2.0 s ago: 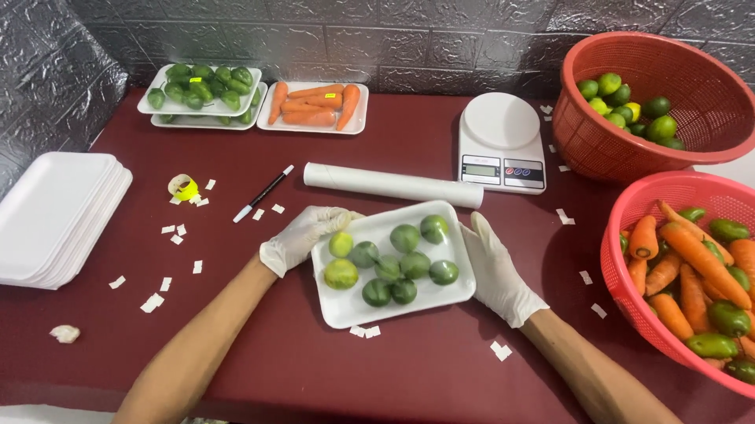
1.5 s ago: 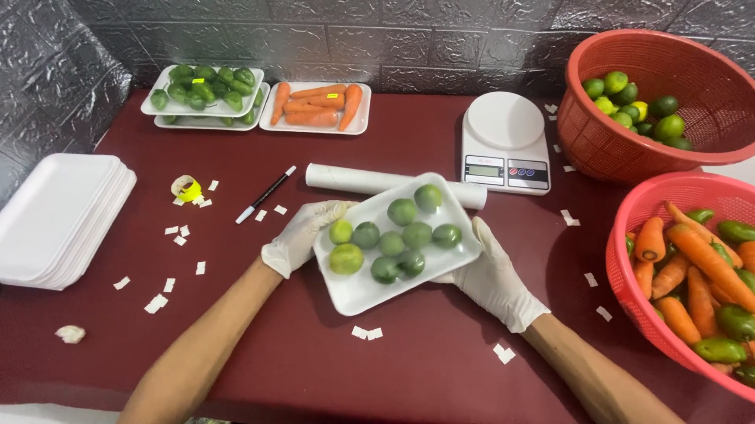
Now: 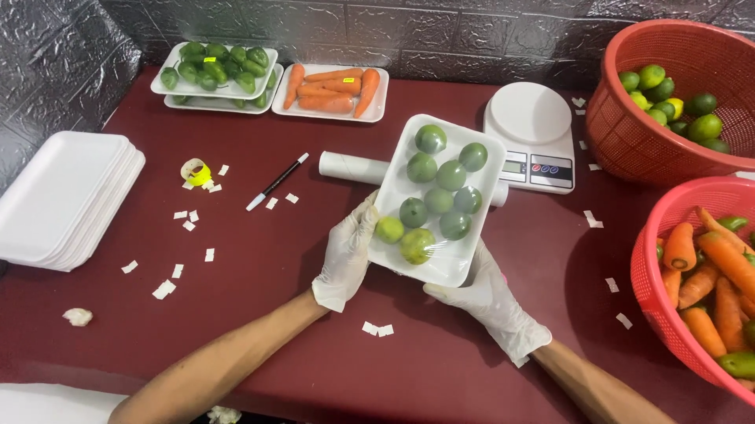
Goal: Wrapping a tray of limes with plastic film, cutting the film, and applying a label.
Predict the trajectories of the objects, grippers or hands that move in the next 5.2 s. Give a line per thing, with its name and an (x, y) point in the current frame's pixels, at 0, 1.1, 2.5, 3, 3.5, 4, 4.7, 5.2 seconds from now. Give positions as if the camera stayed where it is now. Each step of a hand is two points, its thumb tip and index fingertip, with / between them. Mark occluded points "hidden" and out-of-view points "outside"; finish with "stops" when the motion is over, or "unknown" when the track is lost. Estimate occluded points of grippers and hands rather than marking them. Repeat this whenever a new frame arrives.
white foam tray of limes: (438, 199) (433, 198) (407, 224) stops
left hand: (373, 203)/(384, 186) (372, 205)/(384, 189) (362, 189)/(393, 191) (362, 191)/(388, 201) stops
right hand: (419, 300)/(440, 233) (423, 287)/(435, 242) (427, 311)/(424, 265) (422, 314)/(419, 262) (421, 314)/(416, 257) (424, 313)/(418, 255) stops

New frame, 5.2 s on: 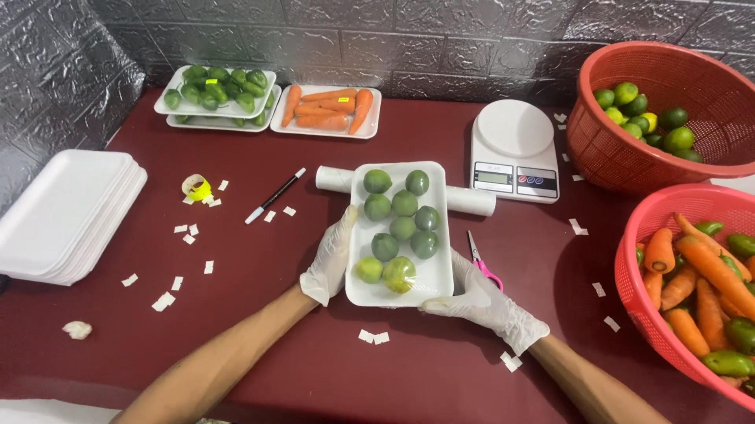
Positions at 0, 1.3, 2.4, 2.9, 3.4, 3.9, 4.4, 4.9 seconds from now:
white foam tray of limes: (399, 233) (416, 221) (398, 205) (398, 205) (401, 203) (410, 205) (414, 222) (411, 220)
left hand: (357, 203)/(380, 209) (362, 212)/(390, 204) (360, 212)/(377, 191) (358, 216)/(374, 190) (374, 232)/(373, 193) (353, 231)/(377, 198) (341, 190)/(382, 193) (344, 197)/(379, 202)
right hand: (419, 318)/(414, 257) (427, 285)/(448, 230) (456, 244)/(443, 272) (468, 243)/(452, 269) (481, 237)/(467, 267) (492, 237)/(477, 258) (498, 221)/(486, 244) (488, 225)/(478, 258)

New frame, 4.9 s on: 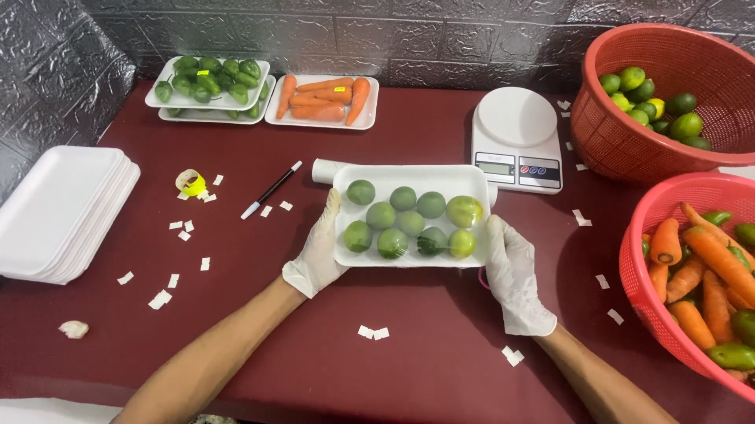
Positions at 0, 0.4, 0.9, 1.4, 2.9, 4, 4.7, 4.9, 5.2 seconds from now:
white foam tray of limes: (410, 216) (410, 210) (392, 215) (390, 235) stops
roll of yellow labels: (190, 183) (190, 183) (190, 183) (190, 183) (395, 277) (381, 289) (372, 309) (376, 309) (377, 331)
pink-handled scissors: (483, 276) (483, 276) (483, 276) (483, 276) (483, 276) hidden (525, 248) (532, 261) (478, 312)
left hand: (341, 193)/(377, 198) (341, 198)/(373, 203) (322, 181)/(352, 188) (333, 170)/(351, 206) (418, 288)/(412, 274) (408, 256)/(408, 249) (402, 259)/(402, 250) (403, 261)/(405, 252) (411, 272)/(411, 272)
right hand: (489, 220)/(479, 253) (493, 219)/(485, 256) (483, 224)/(474, 254) (474, 224)/(468, 215) (427, 286)/(428, 260) (478, 241)/(481, 233) (525, 268)/(524, 258) (535, 279)/(540, 256) (471, 333)/(471, 305)

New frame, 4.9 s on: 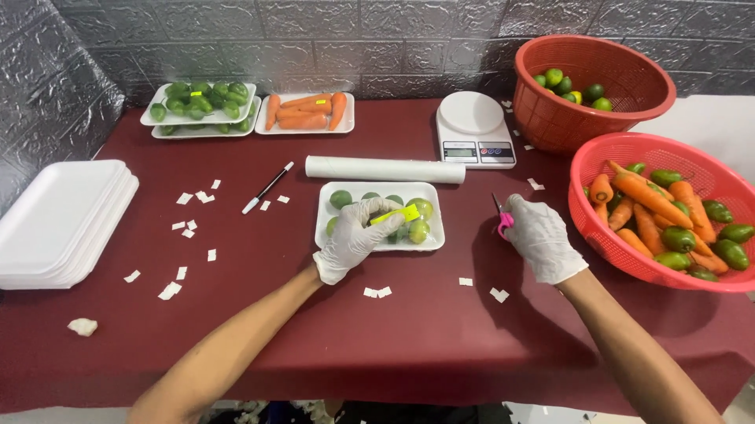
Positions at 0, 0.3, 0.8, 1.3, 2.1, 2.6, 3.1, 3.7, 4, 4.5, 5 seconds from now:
roll of yellow labels: (393, 216) (398, 223) (401, 228) (396, 234) (394, 233) (393, 236) (392, 237) (391, 237) (390, 241) (391, 251) (398, 241)
pink-handled scissors: (504, 218) (467, 247) (431, 273) (421, 272) (421, 275) (422, 278) (423, 280) (423, 283) (423, 289) (428, 298) (442, 281)
left hand: (400, 218)/(400, 212) (408, 222)/(408, 224) (412, 233)/(407, 247) (415, 247)/(411, 257) (410, 248)/(409, 259) (410, 250)/(408, 261) (409, 251)/(407, 262) (409, 253)/(410, 246) (406, 256)/(425, 254) (406, 267)/(416, 270) (413, 257)/(423, 258)
right hand: (508, 233)/(509, 213) (465, 264)/(461, 247) (422, 299)/(415, 271) (420, 304)/(412, 273) (419, 308)/(415, 279) (421, 308)/(415, 283) (422, 308)/(416, 285) (423, 310)/(415, 286) (423, 317)/(411, 291) (428, 326)/(418, 303) (437, 307)/(434, 271)

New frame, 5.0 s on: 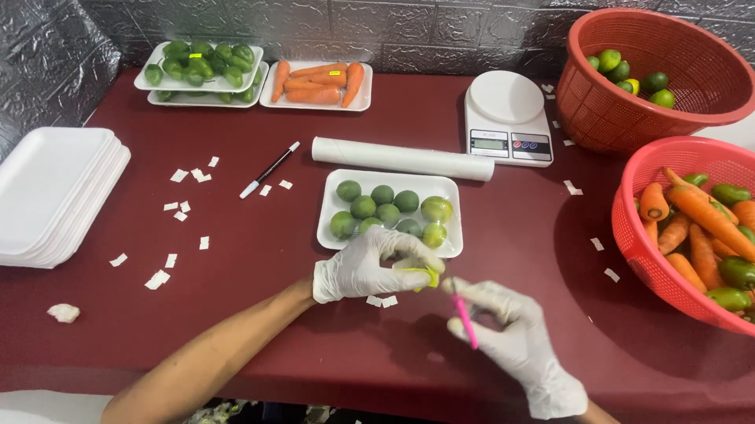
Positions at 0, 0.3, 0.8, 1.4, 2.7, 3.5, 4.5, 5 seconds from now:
roll of yellow labels: (415, 276) (411, 249) (405, 245) (400, 224) (408, 222) (391, 218) (373, 190) (309, 179)
pink-handled scissors: (461, 310) (493, 288) (499, 271) stops
small yellow label: hidden hidden (426, 226) (424, 231) (436, 237) (391, 231) (391, 209) (391, 208)
left hand: (428, 275)/(440, 277) (425, 241)/(437, 242) (438, 252)/(443, 237) (429, 235)/(422, 214) (434, 240)/(432, 236) (416, 219)/(413, 219) (381, 206)/(384, 206) (364, 198)/(376, 197)
right hand: (450, 327)/(449, 286) (498, 308)/(508, 302) (461, 259)/(458, 250) (425, 238)/(425, 232) (436, 238)/(433, 243) (451, 220)/(450, 221) (480, 202)/(488, 184) (477, 201)/(480, 190)

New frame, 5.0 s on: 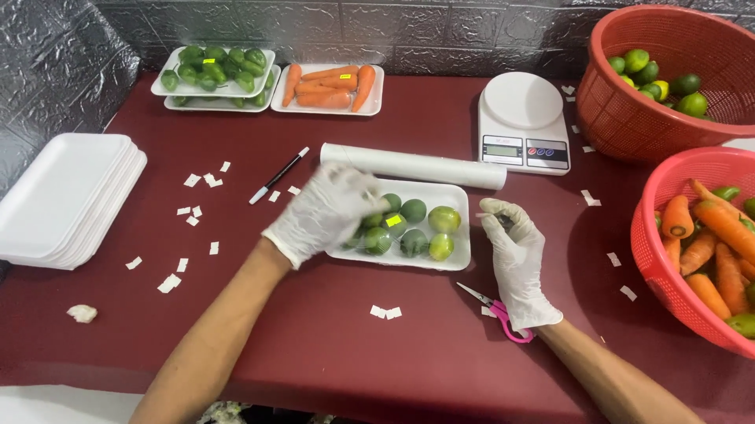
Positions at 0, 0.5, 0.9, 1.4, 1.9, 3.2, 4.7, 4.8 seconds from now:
roll of yellow labels: (309, 190) (254, 178) (215, 170) stops
black pen with white ends: (280, 174) (280, 174) (288, 161) (440, 244) (487, 239) (494, 244) (480, 236) (479, 236)
left hand: (366, 209)/(377, 208) (270, 169)/(259, 162) (278, 168)/(269, 165) (421, 241)/(424, 235) (374, 198)/(373, 198) stops
right hand: (481, 215)/(484, 203) (502, 205)/(524, 190) (502, 209)/(514, 186) (446, 265)/(443, 227) (482, 242)/(459, 224) (437, 251)/(441, 239) stops

